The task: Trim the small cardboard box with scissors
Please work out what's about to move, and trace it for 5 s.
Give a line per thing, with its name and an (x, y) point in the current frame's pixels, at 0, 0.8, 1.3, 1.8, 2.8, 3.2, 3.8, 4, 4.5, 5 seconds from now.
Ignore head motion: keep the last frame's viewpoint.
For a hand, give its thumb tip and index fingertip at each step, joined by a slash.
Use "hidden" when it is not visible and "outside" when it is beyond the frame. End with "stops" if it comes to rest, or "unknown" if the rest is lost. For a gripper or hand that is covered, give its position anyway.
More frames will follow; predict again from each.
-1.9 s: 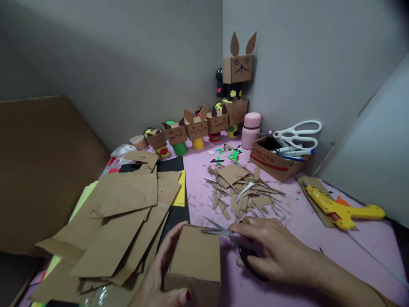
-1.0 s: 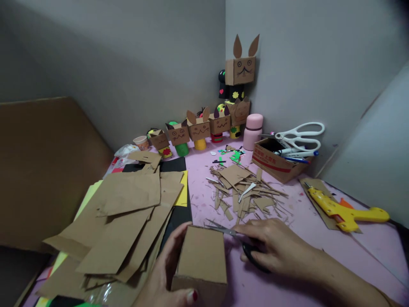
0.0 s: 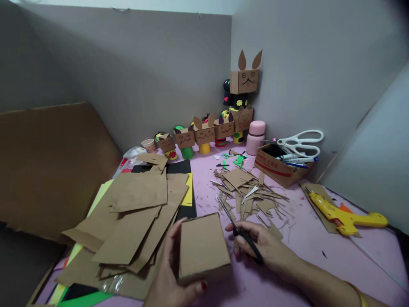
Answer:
small cardboard box: (204, 248) (212, 244) (221, 271) (204, 252) (209, 257) (210, 257) (210, 259) stops
black-handled scissors: (235, 227) (238, 222) (229, 236) (255, 243) (247, 274) (249, 275) (250, 276) (250, 276) (247, 275) (247, 275)
left hand: (204, 276)/(182, 223) (200, 273)/(214, 265) (219, 297)/(204, 230) (203, 275)/(182, 223) (212, 279)/(187, 227) (213, 281)/(189, 228) (211, 286)/(189, 228) (212, 282)/(191, 228) (217, 287)/(192, 229) (214, 290)/(194, 229)
right hand: (232, 237)/(224, 232) (232, 227)/(227, 218) (224, 255)/(214, 229) (250, 281)/(239, 237) (250, 276)/(240, 260) (252, 275)/(244, 264) (254, 271)/(244, 262) (255, 268)/(243, 263) (252, 267)/(239, 262) (258, 264)/(242, 263)

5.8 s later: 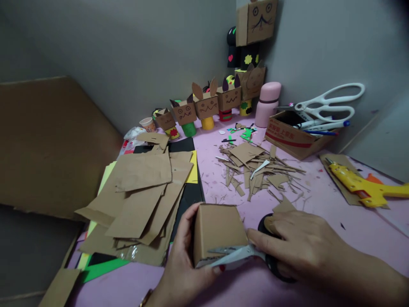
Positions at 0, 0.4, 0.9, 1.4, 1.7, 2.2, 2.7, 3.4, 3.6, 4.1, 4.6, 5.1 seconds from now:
small cardboard box: (220, 235) (221, 236) (217, 233) (218, 235) (219, 236) (220, 238) (222, 239) (221, 237) (222, 237) (225, 241) stops
black-handled scissors: (254, 251) (250, 252) (251, 249) (250, 250) (251, 252) (252, 257) (253, 259) (253, 254) (253, 254) (253, 261) (255, 264) (252, 262)
left hand: (225, 266)/(199, 207) (230, 264)/(202, 207) (225, 254)/(195, 205) (222, 256)/(196, 207) (223, 259)/(197, 207) (225, 265)/(201, 208) (228, 270)/(204, 209) (212, 267)/(202, 209) (215, 267)/(202, 209) (216, 273)/(205, 211) (214, 279)/(205, 212) (219, 278)/(206, 212)
right hand: (269, 234)/(249, 235) (263, 245)/(248, 236) (272, 250)/(247, 237) (263, 243)/(244, 235) (264, 243)/(246, 238) (267, 250)/(247, 242) (270, 256)/(248, 246) (269, 252)/(246, 243) (266, 248)/(246, 239) (269, 256)/(246, 249) (273, 264)/(246, 253) (268, 259)/(243, 250)

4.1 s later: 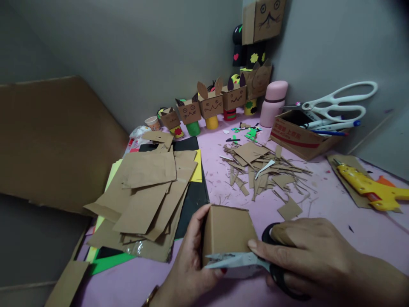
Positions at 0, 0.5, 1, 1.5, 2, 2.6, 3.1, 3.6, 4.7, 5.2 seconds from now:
black-handled scissors: (258, 259) (260, 263) (257, 260) (256, 259) (257, 262) (255, 257) (257, 259) (258, 244) (263, 250) (259, 253)
left hand: (221, 270)/(210, 209) (220, 275)/(210, 210) (224, 274)/(211, 210) (226, 278)/(212, 211) (231, 273)/(212, 211) (227, 274)/(210, 209) (228, 274)/(209, 210) (219, 260)/(203, 206) (226, 267)/(205, 206) (229, 265)/(208, 206)
right hand: (275, 255)/(251, 247) (279, 263)/(251, 251) (273, 258)/(249, 248) (273, 257)/(247, 245) (269, 253)/(249, 248) (269, 253)/(248, 244) (267, 252)/(250, 245) (274, 246)/(251, 231) (279, 244)/(254, 238) (274, 244)/(250, 239)

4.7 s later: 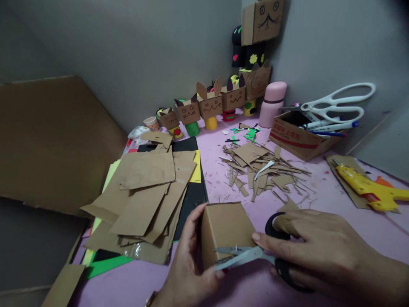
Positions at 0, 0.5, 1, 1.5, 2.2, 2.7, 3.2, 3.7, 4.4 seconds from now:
small cardboard box: (228, 235) (228, 236) (231, 239) (231, 239) (232, 240) (232, 240) (233, 241) (226, 235) (214, 230)
black-handled scissors: (263, 252) (259, 255) (262, 261) (262, 262) (259, 262) (257, 262) (259, 266) (259, 238) (265, 236)
left hand: (226, 270)/(204, 208) (228, 267)/(207, 207) (229, 275)/(210, 209) (227, 273)/(210, 209) (231, 272)/(211, 209) (228, 277)/(210, 210) (230, 276)/(211, 210) (218, 262)/(200, 205) (200, 246)/(190, 200)
right hand: (279, 245)/(254, 239) (274, 246)/(250, 241) (278, 255)/(253, 248) (276, 253)/(254, 248) (267, 252)/(252, 245) (262, 251)/(248, 244) (272, 260)/(254, 251) (272, 248)/(250, 230) (282, 241)/(253, 228)

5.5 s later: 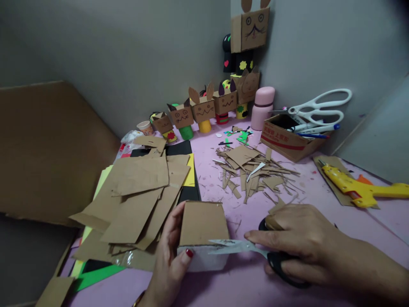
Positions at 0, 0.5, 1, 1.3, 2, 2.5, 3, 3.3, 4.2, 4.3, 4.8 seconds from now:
small cardboard box: (204, 235) (205, 235) (205, 235) (204, 236) (207, 236) (207, 238) (207, 236) (208, 237) (210, 237) stops
black-handled scissors: (255, 246) (253, 247) (254, 250) (254, 250) (252, 250) (252, 254) (250, 249) (251, 252) (248, 250) (248, 251) (250, 227)
left hand: (185, 246)/(180, 206) (186, 249)/(180, 207) (187, 251)/(182, 207) (186, 252)/(182, 207) (188, 252)/(182, 208) (186, 254)/(183, 209) (192, 254)/(184, 208) (192, 255)/(185, 209) (198, 256)/(188, 208) (197, 257)/(188, 208) (201, 255)/(190, 208)
right hand: (276, 250)/(247, 245) (268, 256)/(244, 246) (269, 262)/(246, 250) (269, 262)/(247, 252) (268, 257)/(242, 245) (268, 261)/(246, 250) (267, 252)/(243, 244) (268, 257)/(245, 246) (261, 254)/(240, 244) (262, 254)/(241, 244) (258, 239)/(240, 226)

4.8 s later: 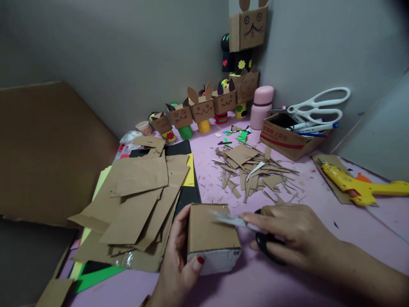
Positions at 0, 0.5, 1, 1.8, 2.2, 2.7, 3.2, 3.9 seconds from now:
small cardboard box: (213, 238) (210, 234) (211, 233) (211, 235) (212, 236) (211, 237) (211, 235) (206, 232)
black-handled scissors: (250, 226) (251, 241) (252, 243) (252, 247) (252, 249) (253, 251) (252, 228) (255, 240)
right hand: (258, 238)/(240, 226) (265, 248)/(240, 235) (270, 242)/(242, 233) (267, 246)/(244, 241) (266, 252)/(243, 244) (263, 255)/(244, 245) (260, 244)/(239, 225) (262, 245)/(244, 238)

